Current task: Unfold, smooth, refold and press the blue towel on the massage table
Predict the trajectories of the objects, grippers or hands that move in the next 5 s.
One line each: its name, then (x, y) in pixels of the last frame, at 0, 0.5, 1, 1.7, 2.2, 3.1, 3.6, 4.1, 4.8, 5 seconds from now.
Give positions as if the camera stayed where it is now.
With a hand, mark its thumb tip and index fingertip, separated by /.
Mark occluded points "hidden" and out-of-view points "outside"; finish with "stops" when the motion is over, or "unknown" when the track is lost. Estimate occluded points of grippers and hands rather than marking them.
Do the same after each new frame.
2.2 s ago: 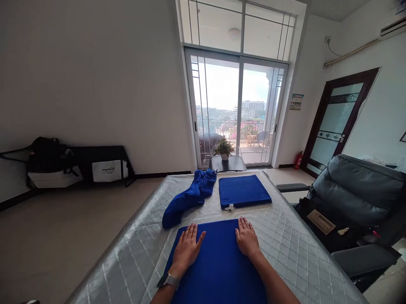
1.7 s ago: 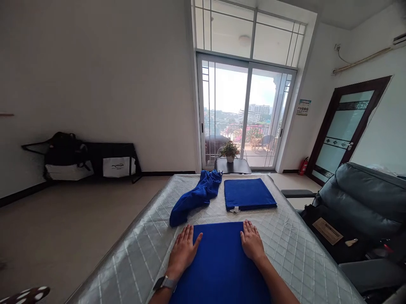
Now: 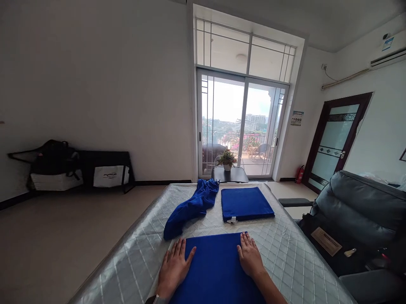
left hand: (193, 255)/(191, 243) (199, 253)/(196, 242) (235, 253)/(231, 239) (199, 251)/(191, 239) (198, 251)/(192, 239) (201, 246)/(192, 237) (243, 248)/(240, 237) (202, 251)/(201, 239) (198, 250)/(191, 238) (199, 249)/(190, 238)

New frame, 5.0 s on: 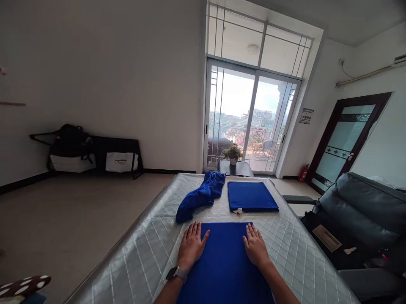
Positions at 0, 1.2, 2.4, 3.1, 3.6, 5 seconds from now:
left hand: (209, 234)/(200, 223) (216, 244)/(211, 231) (203, 246)/(200, 231) (247, 259)/(246, 242) (211, 254)/(208, 237) (223, 265)/(222, 246)
right hand: (245, 238)/(246, 226) (245, 241)/(248, 229) (244, 245)/(248, 232) (244, 247)/(246, 234) (244, 244)/(248, 232) (247, 270)/(251, 253)

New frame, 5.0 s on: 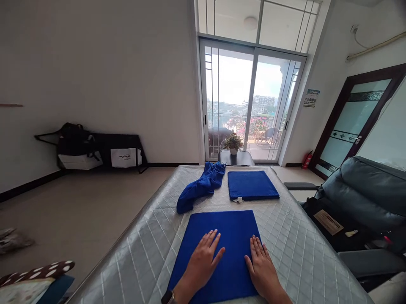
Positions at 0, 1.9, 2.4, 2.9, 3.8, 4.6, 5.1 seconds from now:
right hand: (245, 255)/(250, 240) (247, 286)/(251, 263) (248, 285)/(252, 263) (251, 267)/(251, 249) (244, 246)/(248, 232) (244, 234)/(247, 222) (244, 230)/(248, 218)

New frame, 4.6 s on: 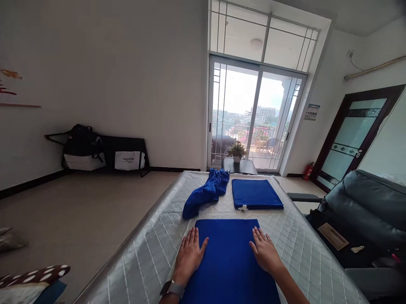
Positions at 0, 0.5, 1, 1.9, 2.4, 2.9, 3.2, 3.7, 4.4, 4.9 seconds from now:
left hand: (206, 241)/(197, 230) (209, 242)/(201, 230) (257, 265)/(254, 245) (213, 245)/(211, 232) (210, 243)/(203, 230) (210, 243)/(203, 229) (209, 242)/(203, 229) (255, 232)/(253, 223) (215, 230)/(211, 220) (211, 228)/(202, 219)
right hand: (250, 243)/(253, 231) (251, 239)/(253, 228) (252, 241)/(253, 229) (251, 239)/(254, 228) (250, 239)/(253, 228) (249, 230)/(252, 220) (250, 230)/(252, 220) (252, 234)/(251, 221) unknown

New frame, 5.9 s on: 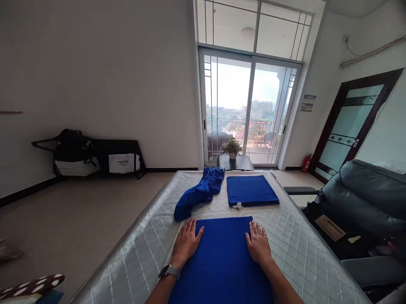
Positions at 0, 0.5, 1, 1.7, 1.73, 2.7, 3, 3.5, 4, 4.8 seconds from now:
left hand: (203, 230)/(196, 220) (230, 225)/(226, 218) (245, 232)/(243, 222) (200, 234)/(192, 223) (200, 234)/(193, 223) (200, 234)/(194, 222) (201, 233)/(192, 221) (255, 247)/(252, 231) (213, 251)/(209, 234) (197, 253)/(191, 238)
right hand: (247, 234)/(250, 223) (248, 235)/(250, 222) (248, 235)/(250, 223) (247, 234)/(250, 223) (247, 234)/(250, 223) (247, 242)/(251, 229) (248, 242)/(251, 229) (251, 246)/(250, 231) (248, 243)/(252, 229) (248, 252)/(252, 237)

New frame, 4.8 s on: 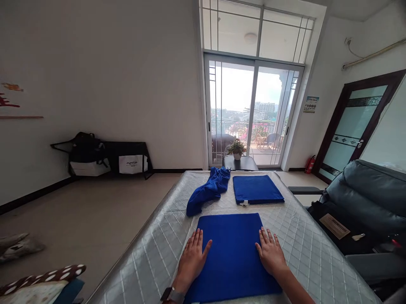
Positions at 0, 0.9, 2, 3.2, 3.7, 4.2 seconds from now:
left hand: (209, 245)/(203, 232) (264, 279)/(263, 254) (202, 297)/(193, 274) unknown
right hand: (256, 245)/(259, 232) (260, 272)/(259, 254) (267, 291)/(266, 273) unknown

